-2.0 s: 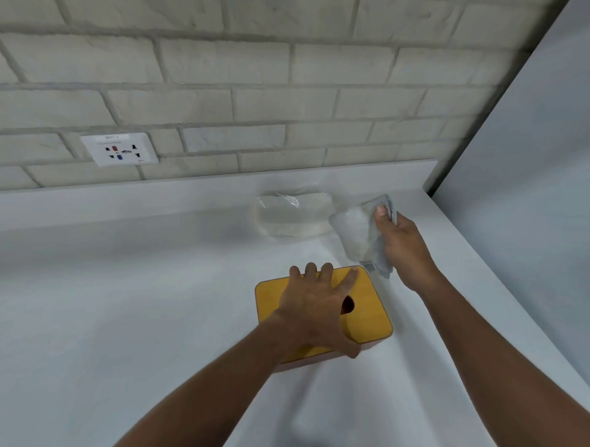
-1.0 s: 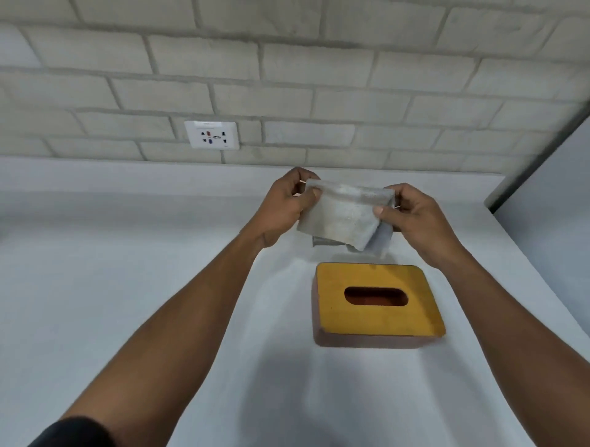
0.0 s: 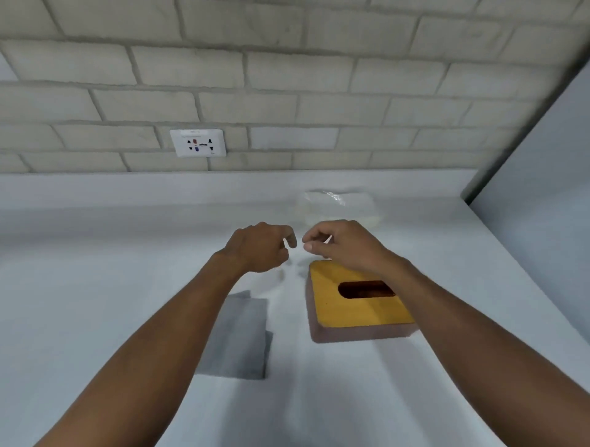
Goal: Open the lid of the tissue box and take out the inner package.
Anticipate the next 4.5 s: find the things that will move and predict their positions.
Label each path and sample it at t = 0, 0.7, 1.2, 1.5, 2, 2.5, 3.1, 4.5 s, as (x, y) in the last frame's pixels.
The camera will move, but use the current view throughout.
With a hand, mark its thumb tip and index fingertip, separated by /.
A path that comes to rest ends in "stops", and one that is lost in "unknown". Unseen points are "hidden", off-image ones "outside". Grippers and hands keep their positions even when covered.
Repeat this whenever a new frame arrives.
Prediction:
yellow slotted tissue box lid: (364, 292) (364, 292) (365, 283) (364, 290) (363, 285) (364, 287) (367, 283) (349, 251)
left hand: (283, 248)/(294, 243) (370, 290)/(359, 249) (354, 279)/(350, 250) (357, 286)/(352, 257) (351, 277)/(355, 253) (356, 274)/(357, 246) (359, 274)/(362, 251) (336, 249)/(333, 227)
right hand: (306, 245)/(305, 245) (378, 271)/(374, 252) (373, 276)/(366, 253) (374, 286)/(367, 262) (378, 279)/(369, 257) (378, 282)/(377, 254) (380, 279)/(371, 256) (388, 252)/(387, 254)

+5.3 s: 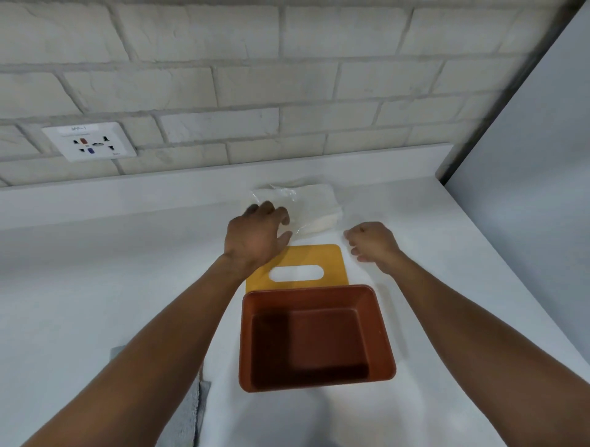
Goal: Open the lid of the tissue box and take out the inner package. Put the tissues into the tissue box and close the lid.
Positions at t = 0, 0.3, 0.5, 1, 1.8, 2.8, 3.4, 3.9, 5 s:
clear plastic tissue wrapper: (297, 207) (297, 207) (295, 210) (295, 211) (296, 208) (297, 205) (291, 207) (281, 208) hidden
stack of white tissues: (301, 210) (301, 210) (298, 213) (296, 213) (300, 210) (318, 201) (319, 209) (343, 201) (317, 220)
left hand: (291, 232)/(283, 219) (278, 217)/(257, 206) (273, 223)/(264, 212) (249, 218)/(260, 207) (263, 199)/(258, 194) (256, 193)/(248, 194) (245, 189)/(240, 188) (283, 243)/(275, 240) (273, 190)/(292, 207)
right hand: (345, 232)/(347, 238) (351, 214)/(345, 212) (343, 209)/(341, 216) (322, 209)/(333, 215) (321, 213)/(324, 212) (346, 193)/(347, 192) (343, 204)/(341, 205) (360, 190)/(362, 186) (353, 210)/(349, 211)

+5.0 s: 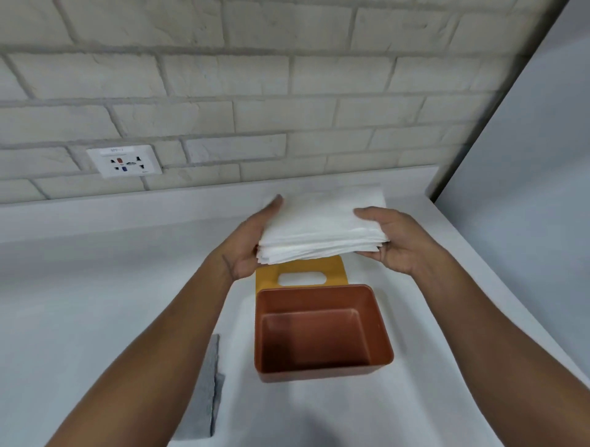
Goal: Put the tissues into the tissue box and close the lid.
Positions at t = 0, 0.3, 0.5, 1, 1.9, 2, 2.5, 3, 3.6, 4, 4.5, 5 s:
yellow slotted tissue box lid: (301, 275) (301, 275) (301, 275) (301, 275) (301, 275) (301, 275) (301, 275) (301, 275) (301, 275) (303, 269) (317, 260) (321, 300)
stack of white tissues: (322, 225) (313, 243) (317, 267) (323, 329) (318, 334) stops
left hand: (284, 199)/(299, 215) (293, 238)/(271, 223) (289, 259)/(269, 230) (285, 316)/(286, 282) (288, 325)/(298, 310) (289, 328)/(300, 305) (294, 340)/(283, 329) (299, 353)/(296, 327) (290, 248)/(275, 252) (262, 277)/(261, 271) (280, 239)/(271, 250) (297, 284)/(260, 262)
right hand: (352, 216)/(349, 218) (340, 238)/(341, 241) (353, 261)/(350, 258) (352, 315)/(370, 310) (341, 343)/(331, 316) (343, 346)/(331, 312) (336, 340)/(329, 309) (337, 354)/(324, 325) (343, 252)/(348, 261) (337, 270)/(344, 278) (359, 262)/(359, 257) (346, 290)/(377, 293)

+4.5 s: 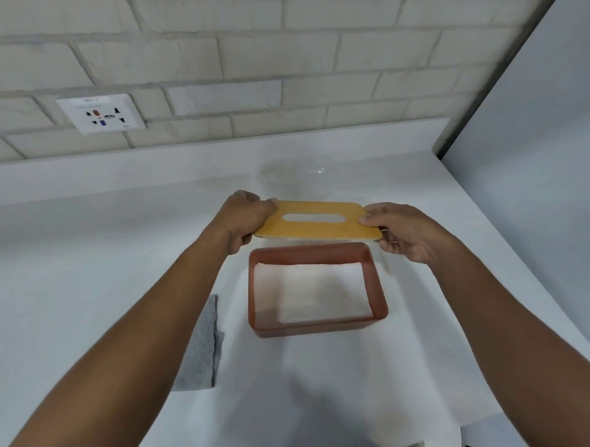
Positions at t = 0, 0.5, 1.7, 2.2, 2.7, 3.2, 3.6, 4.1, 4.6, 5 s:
yellow slotted tissue box lid: (315, 219) (319, 260) (317, 284) (316, 281) (316, 280) (316, 262) (315, 261) (313, 262) (318, 258) (317, 258)
brown tissue box base: (315, 289) (315, 289) (315, 289) (313, 301) (314, 300) (315, 283) stops
stack of white tissues: (312, 293) (312, 293) (312, 293) (313, 284) (316, 282) (315, 264) (313, 262) (306, 266) (316, 262) (317, 260)
left hand: (276, 199)/(267, 210) (294, 244)/(256, 223) (283, 269)/(263, 269) (294, 272)/(270, 240) (296, 275)/(291, 242) (303, 254)/(284, 220) (290, 253)/(269, 224) (301, 293)/(300, 215) (290, 303)/(286, 216) (294, 302)/(284, 212)
right hand: (359, 221)/(360, 216) (345, 250)/(377, 253) (342, 271)/(376, 267) (338, 274)/(358, 229) (337, 268)/(334, 238) (334, 251)/(336, 222) (336, 247)/(339, 219) (319, 288)/(317, 258) (362, 299)/(359, 222) (359, 295)/(352, 227)

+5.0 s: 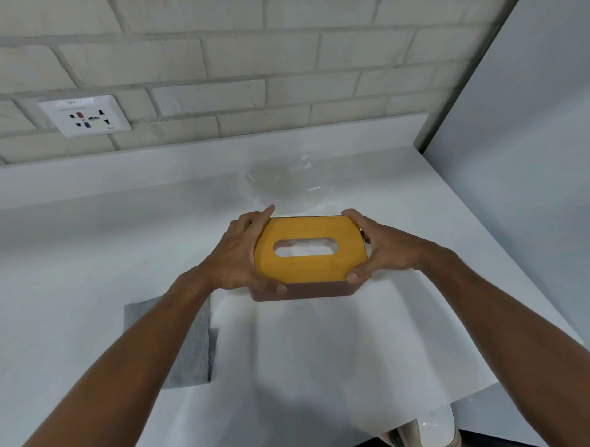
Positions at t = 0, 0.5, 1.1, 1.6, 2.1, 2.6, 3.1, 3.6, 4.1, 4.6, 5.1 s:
single white tissue sheet: hidden hidden hidden hidden hidden hidden (302, 248) (307, 241) (302, 238) (301, 231) (302, 216)
left hand: (286, 292)/(273, 207) (280, 290)/(258, 210) (287, 278)/(267, 196) (288, 266)/(272, 203) (292, 284)/(280, 228) (292, 281)/(281, 229) (293, 273)/(283, 229) (296, 242)/(289, 231) (296, 219)/(289, 222) (288, 214)/(284, 223) (306, 182)/(298, 191)
right hand: (349, 282)/(339, 218) (350, 291)/(351, 216) (348, 276)/(343, 219) (333, 230)/(333, 207) (277, 251)/(290, 261) (281, 251)/(291, 263) (314, 242)/(303, 242) (306, 221)/(305, 228) (315, 234)/(315, 227) (310, 208)/(306, 211) (319, 193)/(321, 203)

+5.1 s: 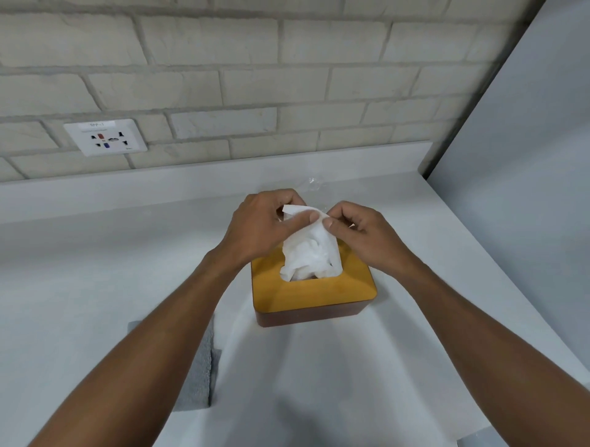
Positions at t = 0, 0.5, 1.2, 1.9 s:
single white tissue sheet: (310, 241) (342, 194) (326, 159) hidden
left hand: (315, 209)/(307, 217) (284, 207)/(282, 203) (292, 204)/(288, 208) (292, 203)/(285, 206)
right hand: (327, 219)/(328, 229) (358, 165)/(357, 176) (356, 143)/(352, 141) (313, 217)/(309, 216)

